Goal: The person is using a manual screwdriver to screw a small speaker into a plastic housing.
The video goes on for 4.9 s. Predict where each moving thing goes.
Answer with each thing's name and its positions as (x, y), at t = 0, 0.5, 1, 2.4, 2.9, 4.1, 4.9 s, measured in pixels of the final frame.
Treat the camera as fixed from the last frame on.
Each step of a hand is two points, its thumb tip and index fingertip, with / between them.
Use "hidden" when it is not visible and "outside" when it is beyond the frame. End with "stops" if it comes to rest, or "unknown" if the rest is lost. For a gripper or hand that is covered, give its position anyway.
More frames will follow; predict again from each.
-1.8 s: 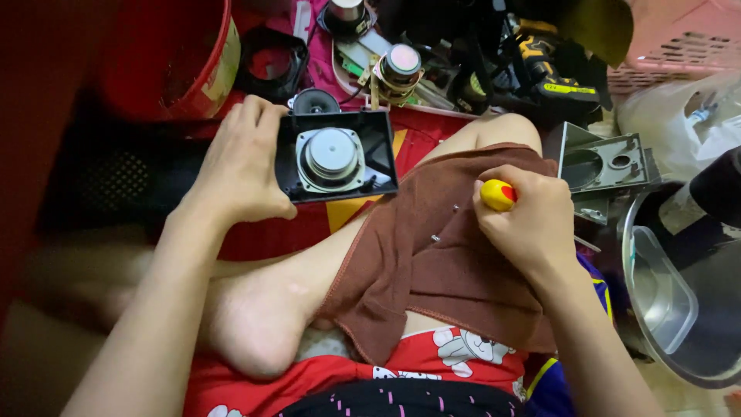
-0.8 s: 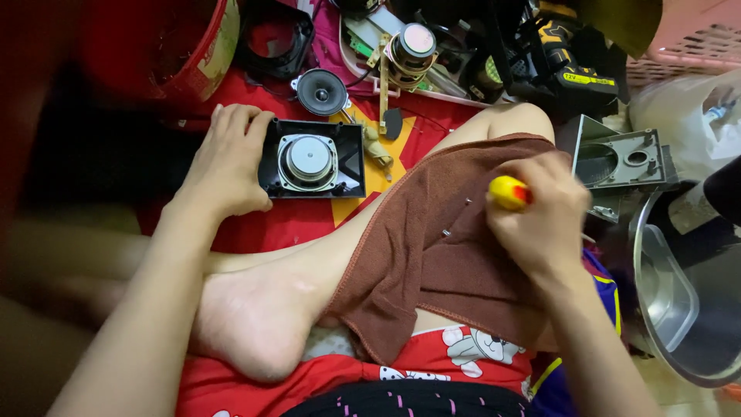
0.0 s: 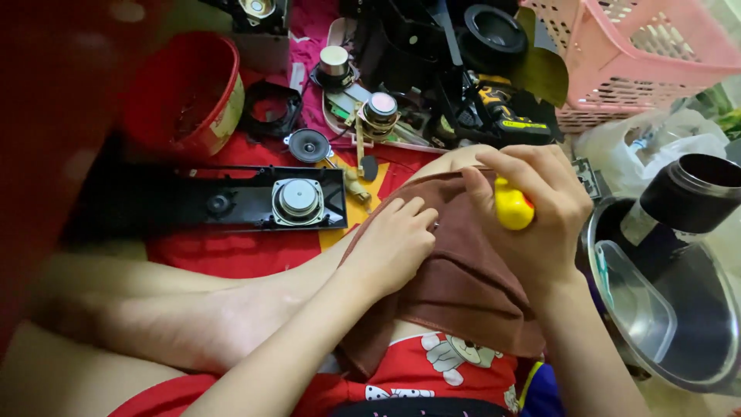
yellow and red screwdriver: (512, 203) (516, 161) (503, 169) (438, 191) (452, 184) (418, 189) (343, 216)
small silver screw: (435, 226) hidden hidden (327, 187) (335, 190) (315, 195) (282, 225)
left hand: (424, 243)/(424, 241) (412, 239)/(410, 236) (402, 232)/(407, 222) (317, 184)/(324, 185) (328, 183)/(328, 187) (303, 188)/(315, 191) (280, 227)/(287, 220)
right hand: (471, 171)/(481, 153) (499, 149)/(517, 137) (486, 166)/(504, 147) (415, 192)/(427, 174) (433, 181)/(442, 165) (406, 185)/(419, 171) (318, 224)/(327, 205)

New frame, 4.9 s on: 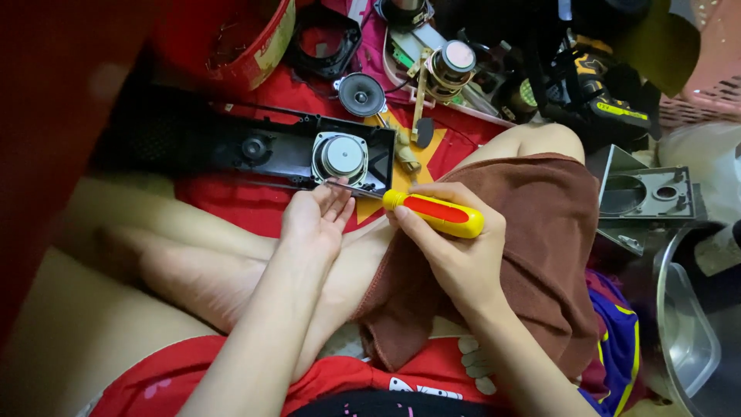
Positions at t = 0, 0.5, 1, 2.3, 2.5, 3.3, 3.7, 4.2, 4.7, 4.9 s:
yellow and red screwdriver: (423, 208) (430, 209) (435, 206) (405, 202) (402, 203) (384, 203) (371, 211) (382, 197) (368, 187) (365, 191)
left hand: (325, 184)/(333, 176) (317, 181)/(330, 177) (318, 178)/(328, 183) (304, 215)/(297, 195) (303, 214)/(298, 195) (303, 215)/(298, 196) (302, 214)/(297, 196) (306, 213)/(299, 195) (305, 217)/(301, 198) (336, 219)/(321, 188)
right hand: (390, 212)/(405, 191) (400, 212)/(415, 195) (400, 210)/(416, 190) (372, 204)/(386, 185) (371, 207)/(385, 186) (361, 211)/(363, 192) (355, 229)/(353, 199) (358, 207)/(366, 186) (344, 203)/(358, 176) (334, 198)/(358, 180)

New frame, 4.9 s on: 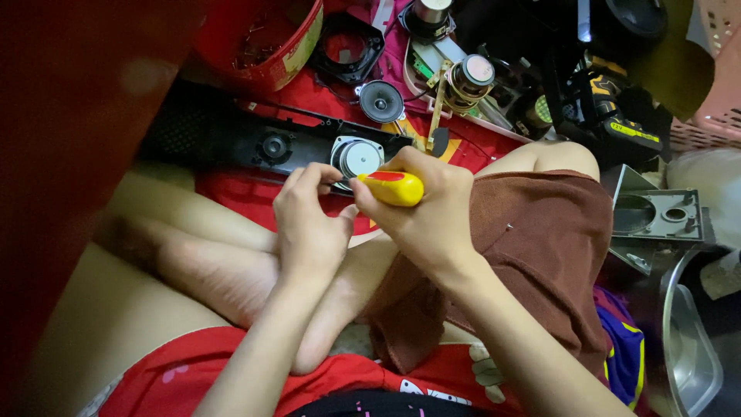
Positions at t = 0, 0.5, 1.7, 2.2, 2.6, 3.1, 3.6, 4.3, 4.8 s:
yellow and red screwdriver: (387, 185) (388, 194) (389, 178) (374, 171) (373, 171) (355, 176) (366, 172) (360, 179) (360, 180)
left hand: (352, 213)/(340, 182) (326, 195)/(323, 181) (349, 181)/(361, 183) (354, 172)/(350, 185) (350, 166)/(351, 186) (345, 172)/(355, 177) (342, 178)/(351, 176) (335, 185)/(359, 173) (338, 185)/(359, 171)
right hand: (357, 191)/(380, 174) (359, 197)/(380, 182) (351, 188)/(370, 159) (361, 181)/(385, 159) (353, 183)/(394, 166) (363, 188)/(368, 162) (346, 169)/(398, 164) (341, 183)/(388, 170) (359, 199)/(377, 143)

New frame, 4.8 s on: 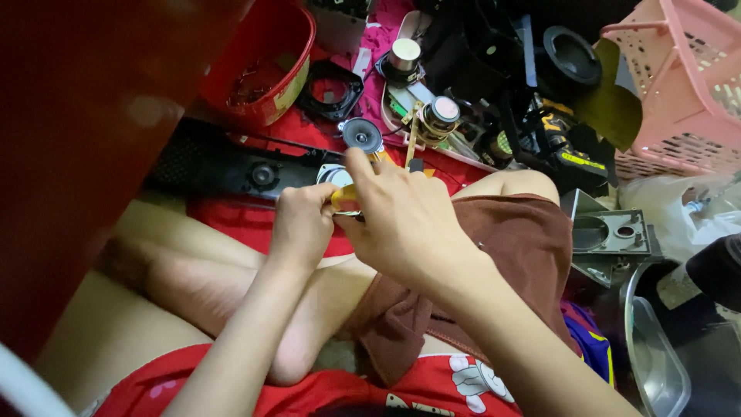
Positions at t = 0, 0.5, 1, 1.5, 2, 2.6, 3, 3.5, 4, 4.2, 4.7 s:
left hand: (323, 210)/(342, 198) (333, 215)/(347, 212) (321, 215)/(344, 209) (339, 201)/(348, 184) (329, 194)/(353, 207) (341, 210)/(358, 207) (330, 208)/(354, 186) (331, 217)/(355, 187) (336, 222)/(352, 188) (338, 210)/(354, 198) (348, 204)/(340, 220)
right hand: (344, 214)/(359, 165) (350, 220)/(361, 205) (341, 206)/(365, 203) (322, 202)/(364, 193) (339, 199)/(370, 189) (350, 216)/(354, 177) (350, 210)/(359, 173) (336, 214)/(361, 169) (336, 216)/(353, 174) (349, 217)/(365, 201) (348, 195)/(370, 184)

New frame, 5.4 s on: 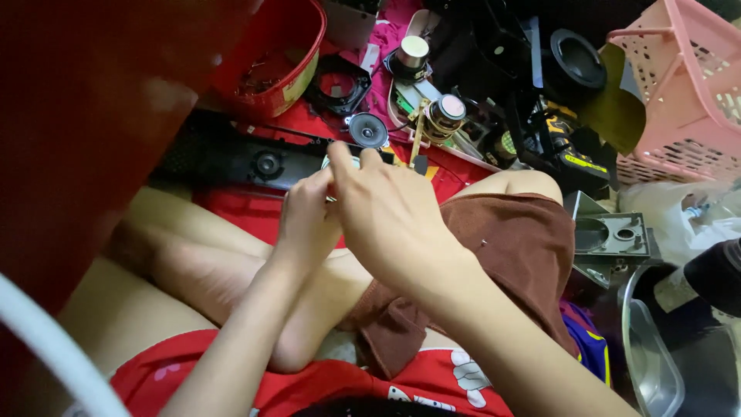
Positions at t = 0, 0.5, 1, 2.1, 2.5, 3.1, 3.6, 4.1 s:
yellow and red screwdriver: hidden (339, 182) hidden (350, 199) (371, 201) (387, 194) (423, 199) (436, 189)
left hand: (346, 197)/(340, 196) (340, 200)/(347, 187) (346, 204)/(345, 193) (348, 207)/(357, 193) (294, 218)/(274, 157) (303, 210)/(310, 139) (325, 194)/(316, 178) (332, 189)/(322, 185)
right hand: (364, 199)/(346, 165) (348, 193)/(358, 164) (339, 191)/(359, 178) (345, 212)/(374, 185) (362, 202)/(395, 195) (384, 209)/(392, 182) (424, 208)/(439, 186) (436, 194)/(446, 178)

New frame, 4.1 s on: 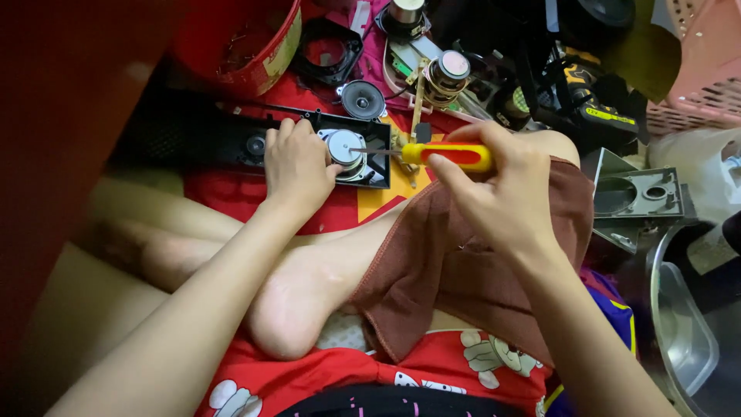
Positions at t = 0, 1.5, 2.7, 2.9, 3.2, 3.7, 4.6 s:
yellow and red screwdriver: (438, 155) (407, 113) (478, 202) (480, 203) (486, 203) (484, 201) (485, 190)
left hand: (334, 163)/(323, 160) (336, 183)/(346, 160) (321, 210)/(311, 192) (322, 217)/(309, 196) (321, 216)/(305, 196) (317, 215)/(306, 200) (322, 225)/(306, 186)
right hand: (438, 161)/(449, 142) (387, 122)/(406, 93) (466, 175)/(462, 192) (470, 180)/(462, 191) (476, 177)/(472, 193) (476, 181)/(465, 188) (473, 164)/(493, 182)

